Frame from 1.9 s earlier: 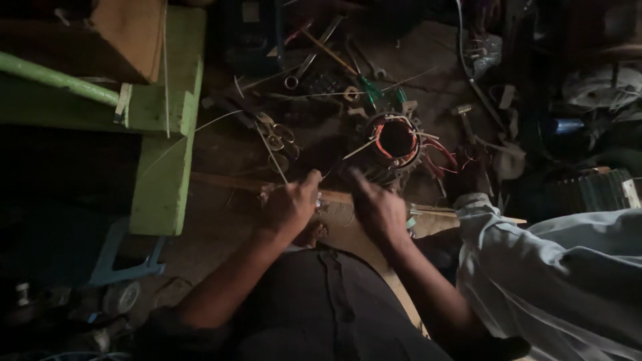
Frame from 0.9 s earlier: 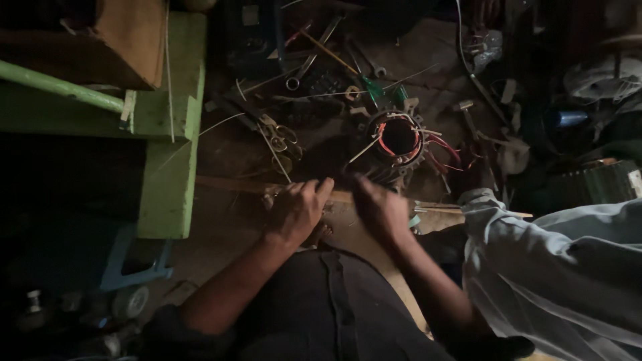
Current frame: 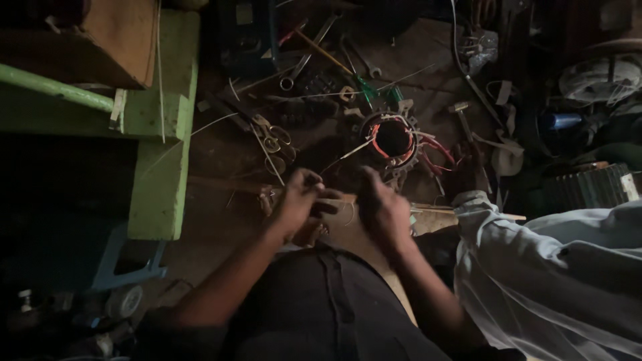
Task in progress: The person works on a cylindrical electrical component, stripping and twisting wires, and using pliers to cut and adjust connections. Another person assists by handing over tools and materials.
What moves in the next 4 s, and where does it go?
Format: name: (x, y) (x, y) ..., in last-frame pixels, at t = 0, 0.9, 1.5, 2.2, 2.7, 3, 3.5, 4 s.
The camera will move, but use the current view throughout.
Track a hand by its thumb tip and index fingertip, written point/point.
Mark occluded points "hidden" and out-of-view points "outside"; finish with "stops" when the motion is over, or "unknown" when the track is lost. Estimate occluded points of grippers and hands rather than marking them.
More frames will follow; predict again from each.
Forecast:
small dark scraping knife: (362, 174) (340, 184) (351, 171) (348, 183) (329, 191) (332, 190) (334, 180) (330, 185)
left hand: (318, 187)/(321, 179) (316, 191)/(316, 180) (318, 190)/(318, 176) (323, 193)/(323, 192) (314, 184)/(313, 180) (310, 188)/(311, 188) (311, 186)/(310, 178) (308, 188)/(306, 183)
right hand: (360, 194)/(361, 171) (350, 197)/(343, 178) (357, 196)/(349, 171) (352, 198)/(346, 182) (338, 201)/(337, 189) (344, 199)/(340, 182) (334, 195)/(333, 183) (333, 207)/(331, 184)

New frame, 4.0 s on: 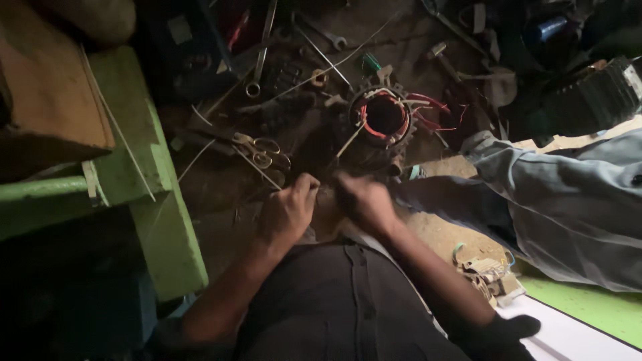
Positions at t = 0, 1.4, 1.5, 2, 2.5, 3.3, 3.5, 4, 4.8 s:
small dark scraping knife: (334, 176) (405, 59) (412, 79) (419, 145) (394, 196) (361, 183) (369, 193) (349, 182) (325, 170)
left hand: (316, 190)/(311, 185) (364, 144)/(345, 131) (377, 157)/(344, 131) (346, 73)/(342, 67) (409, 167)/(407, 130) (326, 191)/(329, 183) (328, 195)/(331, 183) (328, 197)/(334, 187) (287, 198)/(282, 195)
right hand: (344, 197)/(335, 175) (399, 68)/(398, 50) (404, 86)/(404, 64) (414, 153)/(412, 134) (403, 207)/(399, 201) (367, 195)/(360, 188) (374, 197)/(369, 187) (364, 201)/(356, 182) (337, 194)/(327, 177)

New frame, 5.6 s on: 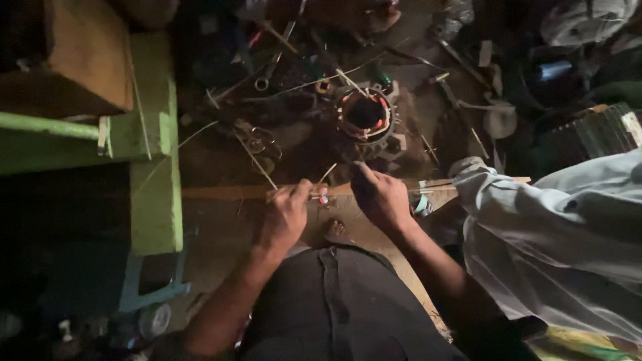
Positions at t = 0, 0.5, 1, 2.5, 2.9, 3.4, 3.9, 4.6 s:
small dark scraping knife: (354, 168) (338, 183) (327, 192) (340, 172) (327, 227) (348, 172) (353, 179) (336, 182)
left hand: (304, 183)/(309, 183) (313, 194)/(319, 185) (309, 192)/(315, 183) (308, 194)/(313, 181) (308, 196)/(314, 184) (306, 200)/(318, 183) (328, 201)/(321, 194) (308, 195)/(312, 185)
right hand: (349, 189)/(345, 176) (354, 197)/(351, 184) (351, 200)/(343, 184) (358, 189)/(351, 175) (347, 207)/(339, 199) (353, 193)/(350, 182) (355, 192)/(353, 187) (356, 192)/(344, 175)

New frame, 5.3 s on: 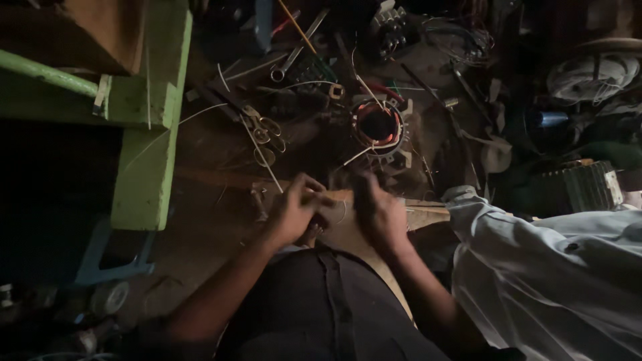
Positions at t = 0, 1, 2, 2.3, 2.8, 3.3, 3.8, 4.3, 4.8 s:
small dark scraping knife: (357, 178) (360, 180) (342, 185) (368, 187) (337, 186) (323, 214) (342, 180) (349, 185) (333, 188)
left hand: (315, 198)/(315, 192) (329, 203)/(334, 200) (313, 195)/(315, 190) (329, 201)/(333, 200) (309, 191)/(312, 182) (317, 196)/(311, 196) (309, 191)/(310, 187) (309, 205)/(314, 200) (314, 196)/(311, 191)
right hand: (367, 199)/(356, 181) (358, 200)/(351, 189) (348, 204)/(342, 193) (367, 200)/(369, 191) (350, 198)/(342, 186) (335, 211)/(333, 205) (349, 195)/(349, 189) (356, 200)/(357, 193) (337, 209)/(338, 187)

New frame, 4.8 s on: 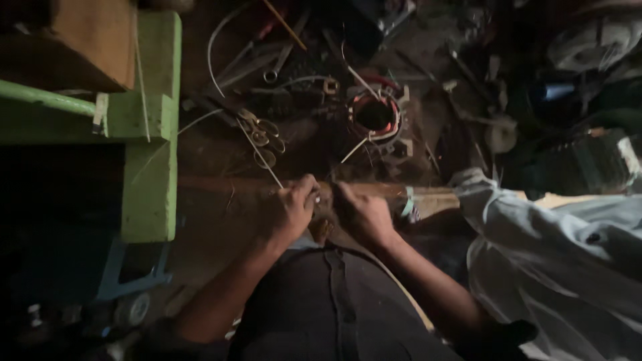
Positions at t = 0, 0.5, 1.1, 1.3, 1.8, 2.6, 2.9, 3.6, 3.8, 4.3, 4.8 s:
motor stator with copper windings: (373, 117) (373, 117) (374, 116) (373, 120) (367, 136) (377, 122) stops
small dark scraping knife: (335, 183) (412, 158) hidden hidden hidden hidden hidden hidden hidden hidden hidden
left hand: (316, 192)/(313, 187) (287, 181)/(293, 183) (350, 80)/(359, 78) (366, 78)/(379, 72) (332, 124)/(330, 124) (347, 158)/(357, 143) (376, 147)/(398, 140) (378, 155)/(397, 144) (380, 158)/(393, 154) stops
right hand: (341, 203)/(339, 181) (408, 175)/(409, 161) (432, 113)/(455, 97) (447, 125)/(465, 113) (422, 139)/(415, 120) (413, 161)/(404, 165) (393, 160)/(388, 148) (362, 172)/(361, 171) (362, 173)/(365, 170) (383, 174)/(392, 161) (385, 181)/(389, 175)

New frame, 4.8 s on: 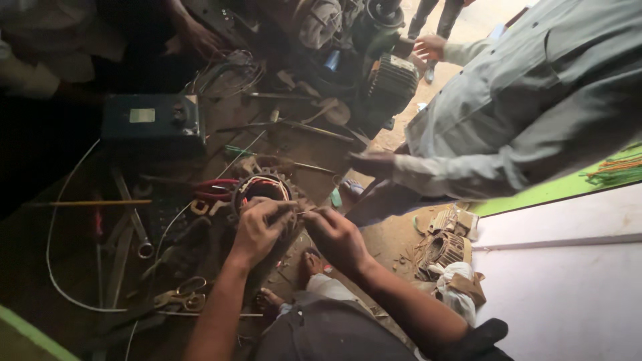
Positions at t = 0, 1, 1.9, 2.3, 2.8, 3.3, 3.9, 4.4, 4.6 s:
red-handled pliers: (206, 188) (206, 188) (206, 188) (206, 188) (206, 188) (209, 189) (296, 280) (358, 188) (348, 201)
left hand: (288, 216)/(292, 203) (289, 214)/(290, 202) (290, 214)/(289, 203) (289, 211)/(289, 203) (240, 190)/(244, 176) (196, 186)/(203, 176) (290, 238)/(299, 222) (305, 227)/(299, 223) (300, 215)/(306, 217)
right hand: (309, 225)/(306, 218) (305, 225)/(305, 216) (314, 221)/(317, 216) (319, 218)/(317, 219) (336, 227)/(325, 225) (342, 250)/(340, 245) (305, 221)/(267, 199) (358, 202)/(343, 200) (352, 215)/(332, 211)

